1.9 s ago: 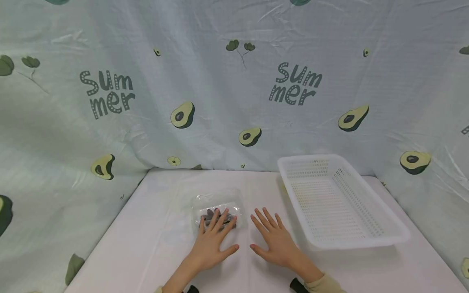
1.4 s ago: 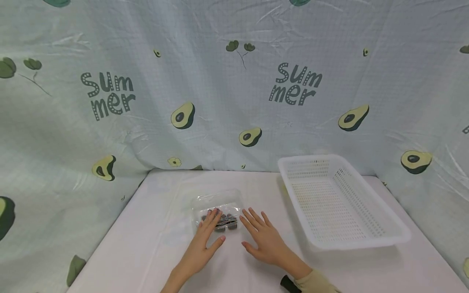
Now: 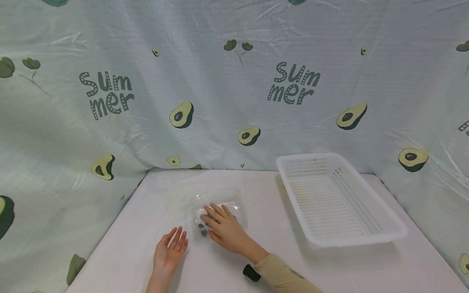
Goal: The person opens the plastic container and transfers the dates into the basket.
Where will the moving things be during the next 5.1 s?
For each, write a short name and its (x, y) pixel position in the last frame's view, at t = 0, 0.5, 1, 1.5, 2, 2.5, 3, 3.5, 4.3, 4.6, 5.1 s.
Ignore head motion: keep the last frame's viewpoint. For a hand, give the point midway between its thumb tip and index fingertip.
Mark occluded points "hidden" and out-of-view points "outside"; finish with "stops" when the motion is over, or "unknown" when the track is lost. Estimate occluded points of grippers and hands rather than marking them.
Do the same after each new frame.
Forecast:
left hand: (170, 228) (185, 229) (192, 227) stops
right hand: (201, 224) (195, 228) (195, 228) (195, 229) (194, 229) (192, 227) (195, 225) (195, 228) (221, 221) (229, 218) (235, 216)

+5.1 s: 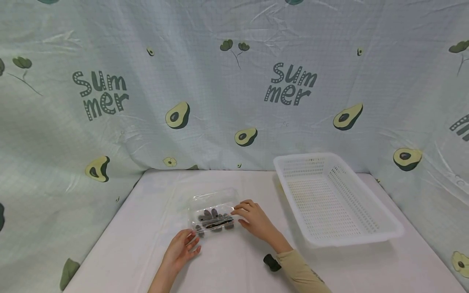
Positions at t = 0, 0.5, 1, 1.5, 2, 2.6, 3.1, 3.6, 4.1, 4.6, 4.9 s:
left hand: (190, 230) (189, 230) (189, 230) (189, 231) (189, 230) (181, 223) (196, 209) (206, 212) stops
right hand: (232, 217) (235, 207) (232, 191) (233, 173) (234, 173) (227, 186) (224, 200) (224, 209) (223, 213) (223, 216) (224, 217)

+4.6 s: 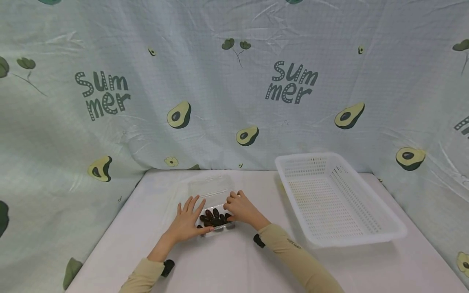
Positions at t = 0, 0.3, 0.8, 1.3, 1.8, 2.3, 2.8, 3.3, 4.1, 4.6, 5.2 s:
dark brown date: (228, 216) (228, 217) (228, 215) (226, 212) (228, 208) (234, 196) (260, 177) (297, 170) (321, 170) (319, 174) (318, 180)
right hand: (224, 216) (225, 216) (224, 216) (223, 211) (226, 206) (232, 196) (257, 178) (293, 171) (317, 170) (316, 175) (315, 180)

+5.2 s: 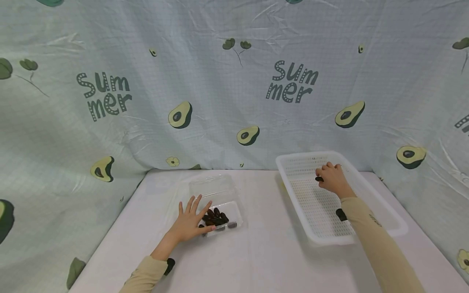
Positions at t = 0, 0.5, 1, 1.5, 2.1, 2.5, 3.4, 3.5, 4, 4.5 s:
dark brown date: (320, 179) hidden hidden hidden (332, 187) stops
right hand: (316, 179) (316, 177) (308, 173) (292, 177) (258, 188) (232, 199) (220, 213) (220, 215) stops

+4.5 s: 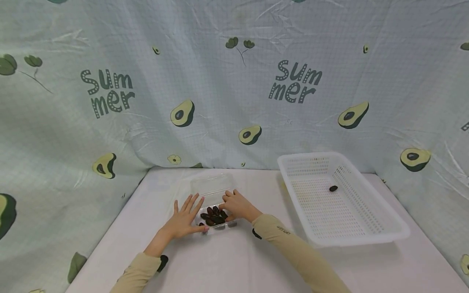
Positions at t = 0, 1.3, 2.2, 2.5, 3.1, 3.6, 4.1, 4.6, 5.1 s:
dark brown date: (224, 214) (224, 208) (250, 200) (270, 195) (312, 183) (332, 174) (336, 173) (334, 181) (331, 184)
right hand: (220, 217) (222, 210) (247, 201) (267, 196) (306, 183) (329, 174) (334, 174) (331, 183) (328, 187)

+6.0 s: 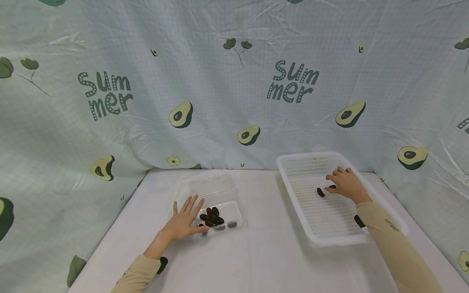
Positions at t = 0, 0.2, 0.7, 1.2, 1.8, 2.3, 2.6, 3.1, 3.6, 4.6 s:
right hand: (324, 185) (319, 183) (300, 182) (279, 185) (241, 192) (220, 206) (217, 208) (213, 210) (211, 213) (215, 210)

